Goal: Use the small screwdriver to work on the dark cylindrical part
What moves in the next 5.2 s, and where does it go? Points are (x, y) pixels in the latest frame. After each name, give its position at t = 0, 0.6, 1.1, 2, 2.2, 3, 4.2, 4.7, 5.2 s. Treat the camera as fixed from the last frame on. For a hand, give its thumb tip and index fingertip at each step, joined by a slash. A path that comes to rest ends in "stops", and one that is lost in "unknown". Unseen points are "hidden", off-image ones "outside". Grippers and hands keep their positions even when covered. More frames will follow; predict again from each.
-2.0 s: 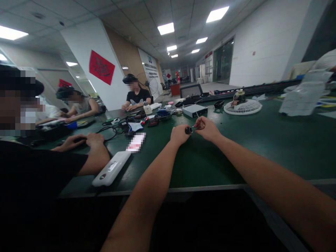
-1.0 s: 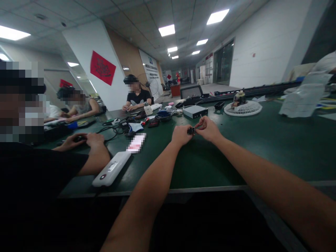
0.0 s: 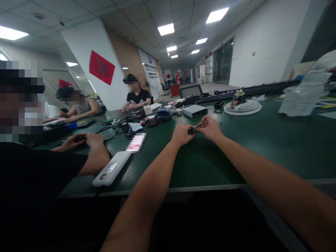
right hand: (196, 130)/(202, 122) (197, 125)/(199, 125) (199, 117)/(197, 122) (199, 117)/(198, 123) (199, 118)/(198, 123) (199, 119)/(198, 123) (200, 130)/(202, 123) (198, 131)/(202, 124) (197, 123)/(199, 123)

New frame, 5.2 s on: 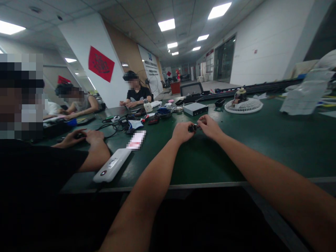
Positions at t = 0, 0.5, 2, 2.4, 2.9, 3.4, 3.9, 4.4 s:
right hand: (198, 121)/(199, 121) (204, 112)/(200, 121) (203, 112)/(200, 121) stops

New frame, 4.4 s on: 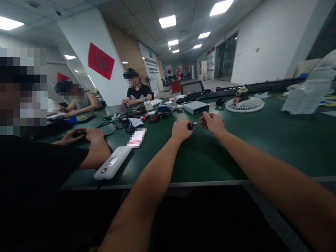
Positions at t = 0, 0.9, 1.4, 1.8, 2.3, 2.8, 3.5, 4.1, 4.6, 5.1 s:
small screwdriver: (202, 121) (202, 122) (202, 121) (203, 120) (197, 127) (198, 123) (202, 121) stops
left hand: (192, 129)/(192, 126) (194, 130)/(192, 126) (194, 130)/(192, 126) (193, 128)/(191, 125) (191, 123)/(186, 122) (193, 125)/(188, 123) (197, 131)/(195, 127) (196, 131)/(196, 127) (191, 128)/(190, 124) (192, 129)/(190, 124)
right hand: (202, 112)/(200, 120) (202, 112)/(200, 122) (203, 112)/(201, 120) (203, 113)/(201, 119) (192, 137)/(194, 129) (198, 130)/(199, 123) (198, 126)/(203, 119) (196, 127)/(200, 121) (201, 111)/(198, 119) (200, 111)/(198, 121)

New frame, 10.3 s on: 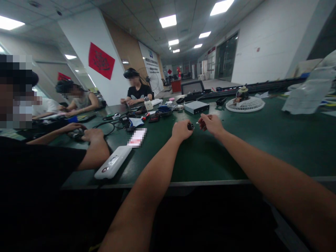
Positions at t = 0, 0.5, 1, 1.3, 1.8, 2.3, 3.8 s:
right hand: (200, 113)/(199, 122) (201, 113)/(199, 121) (199, 115)/(199, 123) (203, 112)/(200, 120) (200, 113)/(200, 122) (200, 130)/(201, 126) (198, 130)/(201, 123)

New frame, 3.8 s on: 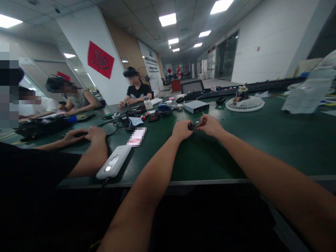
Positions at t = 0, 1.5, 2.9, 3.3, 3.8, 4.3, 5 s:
right hand: (198, 129)/(201, 122) (201, 114)/(200, 116) (204, 107)/(200, 119) stops

